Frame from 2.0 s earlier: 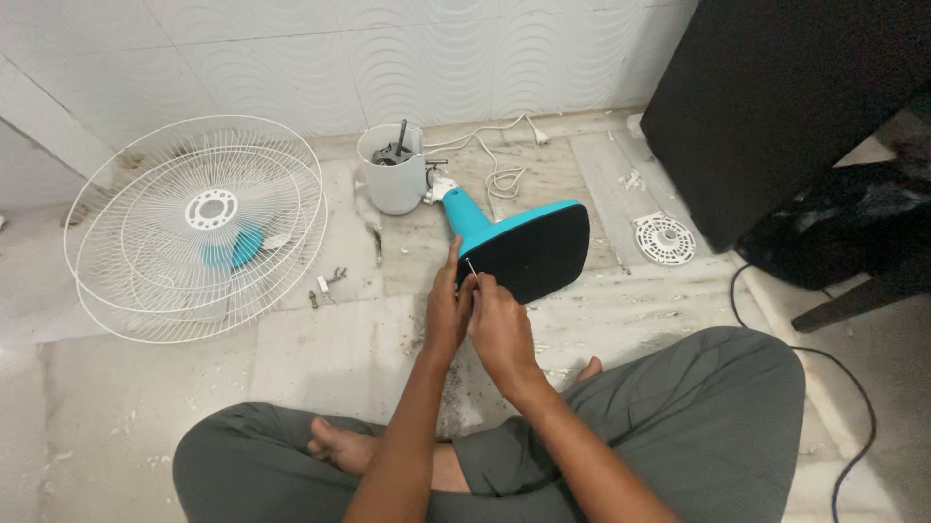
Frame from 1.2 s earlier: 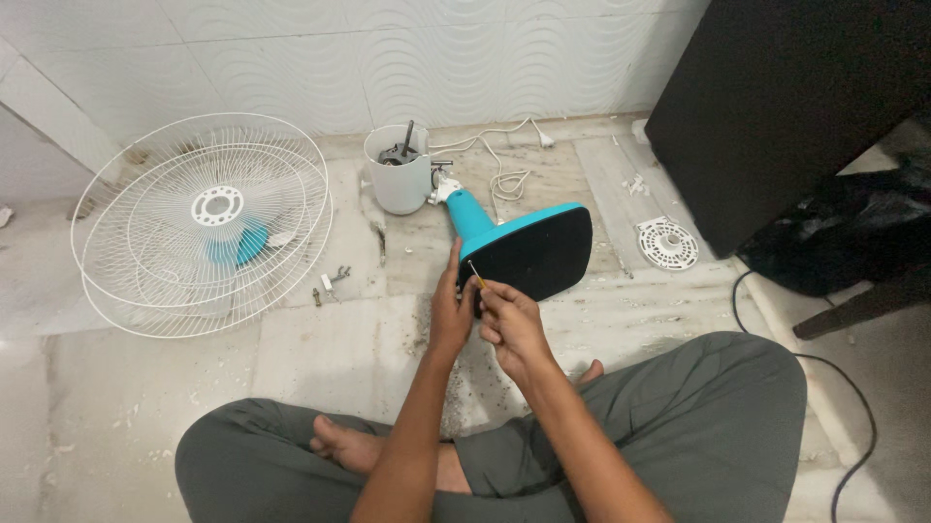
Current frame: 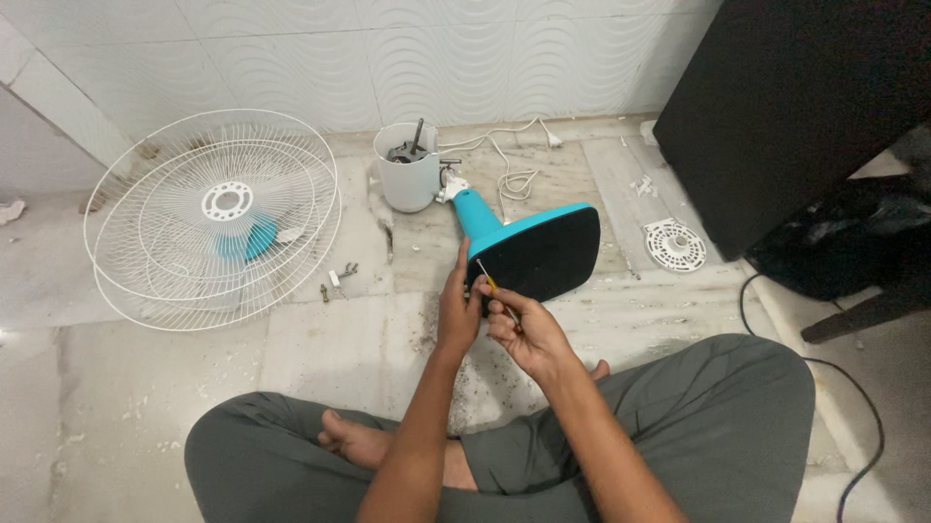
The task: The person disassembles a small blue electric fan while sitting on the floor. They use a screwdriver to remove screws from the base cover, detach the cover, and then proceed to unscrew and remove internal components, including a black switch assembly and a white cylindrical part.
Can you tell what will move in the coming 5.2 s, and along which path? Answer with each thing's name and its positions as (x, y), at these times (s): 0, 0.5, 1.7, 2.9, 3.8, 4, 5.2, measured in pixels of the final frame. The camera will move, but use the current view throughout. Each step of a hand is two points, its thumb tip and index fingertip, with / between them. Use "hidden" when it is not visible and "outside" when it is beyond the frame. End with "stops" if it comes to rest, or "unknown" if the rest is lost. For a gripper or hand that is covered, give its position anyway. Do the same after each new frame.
left hand: (483, 277)/(465, 238) (484, 276)/(465, 238) (485, 276)/(466, 237) (486, 277)/(467, 237) (487, 277)/(467, 238) (487, 277)/(467, 238) (478, 269)/(478, 255)
right hand: (499, 291)/(485, 290) (496, 298)/(496, 278) (493, 303)/(494, 281) (498, 303)/(502, 279) (508, 298)/(509, 274) (503, 293)/(508, 274) (496, 301)/(498, 277)

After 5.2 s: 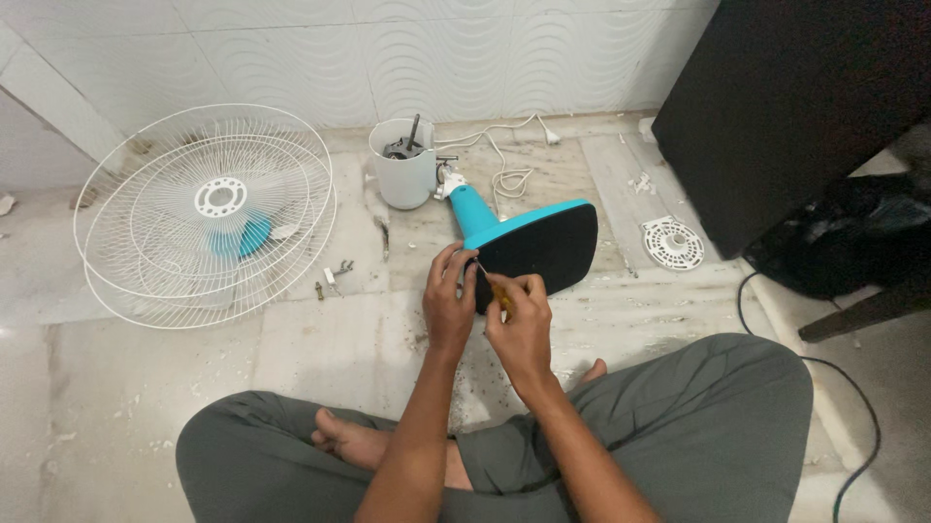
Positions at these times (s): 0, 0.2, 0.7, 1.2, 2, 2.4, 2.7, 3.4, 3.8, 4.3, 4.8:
yellow-handled screwdriver: (499, 293) (499, 293) (501, 295) (497, 289) (497, 288) (501, 297) (510, 291) (498, 294) (513, 283) (516, 278) (606, 272)
small metal screw: hidden hidden hidden hidden hidden (480, 266) (481, 265) (477, 263) (473, 267) (494, 282) (578, 273)
left hand: (473, 266)/(473, 251) (475, 267)/(473, 254) (475, 267)/(463, 246) (475, 267)/(460, 248) (475, 268)/(478, 256) (476, 268)/(476, 259) (479, 268)/(474, 261) (475, 262)/(464, 257) (478, 266)/(471, 263) (494, 291)/(482, 248) (506, 296)/(499, 268)
right hand: (492, 299)/(493, 274) (494, 287)/(499, 280) (495, 296)/(495, 277) (500, 288)/(502, 282) (502, 302)/(492, 289) (500, 304)/(501, 298) (506, 300)/(516, 281) (494, 305)/(497, 285) (507, 289)/(510, 282) (500, 283)/(501, 271) (585, 277)/(586, 270)

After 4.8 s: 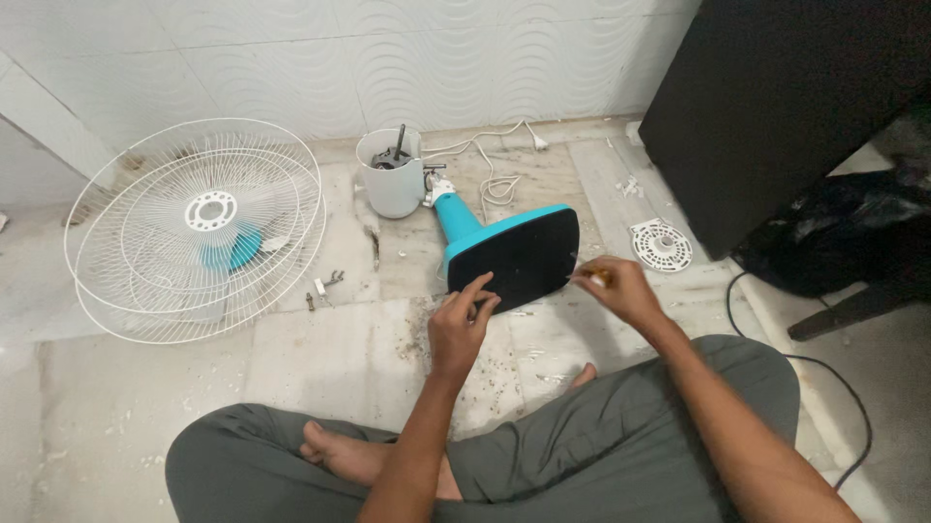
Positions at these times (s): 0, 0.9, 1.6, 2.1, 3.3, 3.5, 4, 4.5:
yellow-handled screwdriver: (598, 276) (655, 266) (520, 313) (492, 335) (490, 337) (492, 338) (487, 333) (494, 339)
left hand: (498, 303)/(490, 275) (479, 292)/(459, 272) (473, 292)/(448, 276) (476, 291)/(458, 276) (475, 292)/(459, 279) (476, 293)/(458, 282) (475, 294)/(457, 281) (473, 293)/(460, 288)
right hand: (577, 282)/(578, 275) (636, 275)/(641, 271) (522, 325)/(522, 316) (499, 339)/(492, 342) (489, 338)/(480, 338) (493, 337)/(487, 329) (491, 345)/(489, 335) (493, 333)/(481, 338)

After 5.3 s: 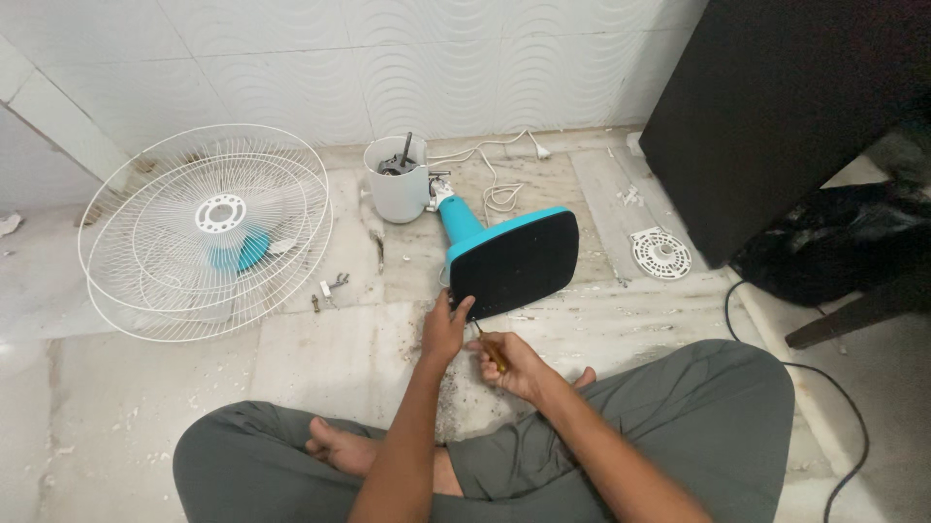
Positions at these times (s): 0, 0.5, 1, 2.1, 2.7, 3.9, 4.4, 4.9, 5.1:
right hand: (484, 339)/(475, 347) (489, 343)/(488, 341) (485, 342)/(476, 353) (492, 334)/(478, 348) (487, 344)/(495, 344) (488, 344)/(487, 342) (489, 343)/(473, 353) (490, 349)/(494, 338) (485, 341)/(489, 340)

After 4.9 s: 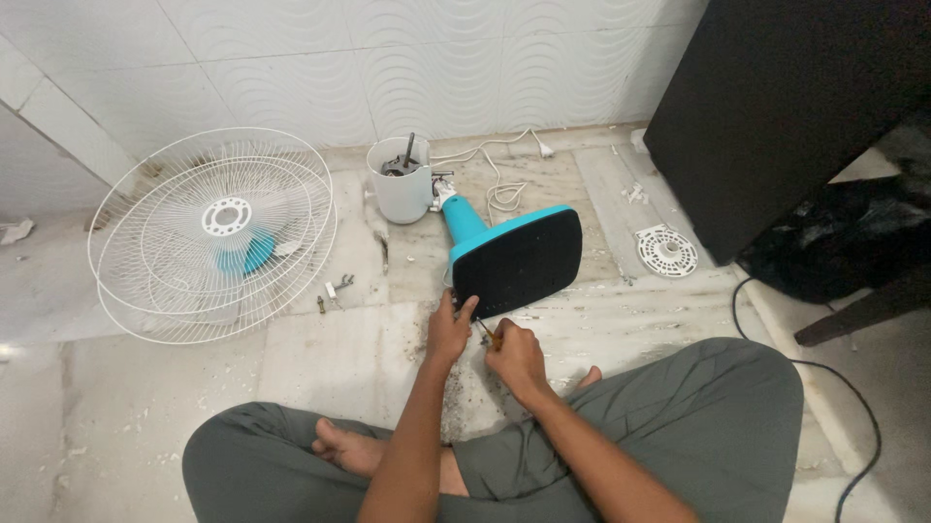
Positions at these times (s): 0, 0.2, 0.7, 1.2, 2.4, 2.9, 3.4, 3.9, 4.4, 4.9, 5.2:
yellow-handled screwdriver: (493, 338) (493, 336) (493, 337) (494, 341) (491, 337) (503, 328) (509, 327) (509, 326) (513, 325) (510, 319) (521, 313)
small metal screw: hidden hidden hidden hidden (480, 317) (483, 312) (484, 318) (483, 319) (488, 319) (490, 317) (499, 318)
left hand: (477, 297)/(462, 294) (476, 297)/(463, 292) (477, 298)/(463, 294) (477, 297)/(464, 293) (476, 320)/(476, 323) (482, 312)/(477, 322) (481, 317)/(478, 323) (475, 315)/(485, 320) (486, 319)/(491, 323) (485, 315)/(491, 324) (489, 323)/(493, 324)
right hand: (495, 348)/(499, 337) (490, 340)/(493, 339) (495, 346)/(489, 340) (493, 337)/(482, 346) (488, 343)/(489, 346) (498, 336)/(504, 333) (499, 334)/(504, 334) (497, 335)/(500, 335) (496, 330)/(499, 324) (492, 320)/(495, 313) (501, 320)/(505, 315)

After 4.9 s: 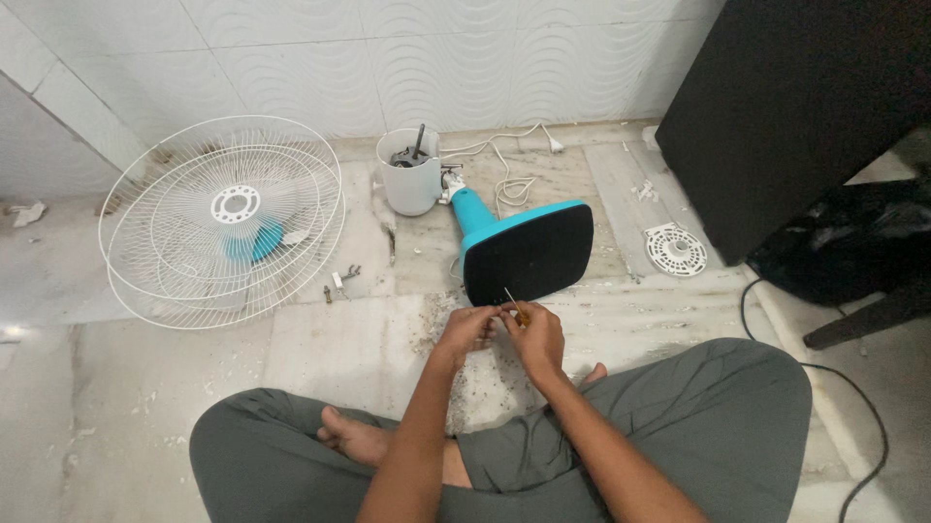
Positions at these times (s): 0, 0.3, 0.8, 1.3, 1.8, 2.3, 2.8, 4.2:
yellow-handled screwdriver: (519, 312) (530, 306) (661, 267) (655, 272) (658, 267) (613, 253) (606, 256) (595, 261)
left hand: (495, 308)/(500, 317) (498, 316)/(502, 317) (495, 324)/(495, 320) (491, 324)/(491, 322) (489, 319)/(483, 323) (464, 288)/(452, 277) (464, 286)/(452, 278) (445, 285)/(438, 283)
right hand: (502, 313)/(505, 306) (510, 313)/(515, 309) (642, 282)/(647, 275) (646, 283)/(648, 275) (637, 275)/(643, 269) (586, 253)/(590, 233) (582, 259)/(587, 238) (573, 265)/(581, 257)

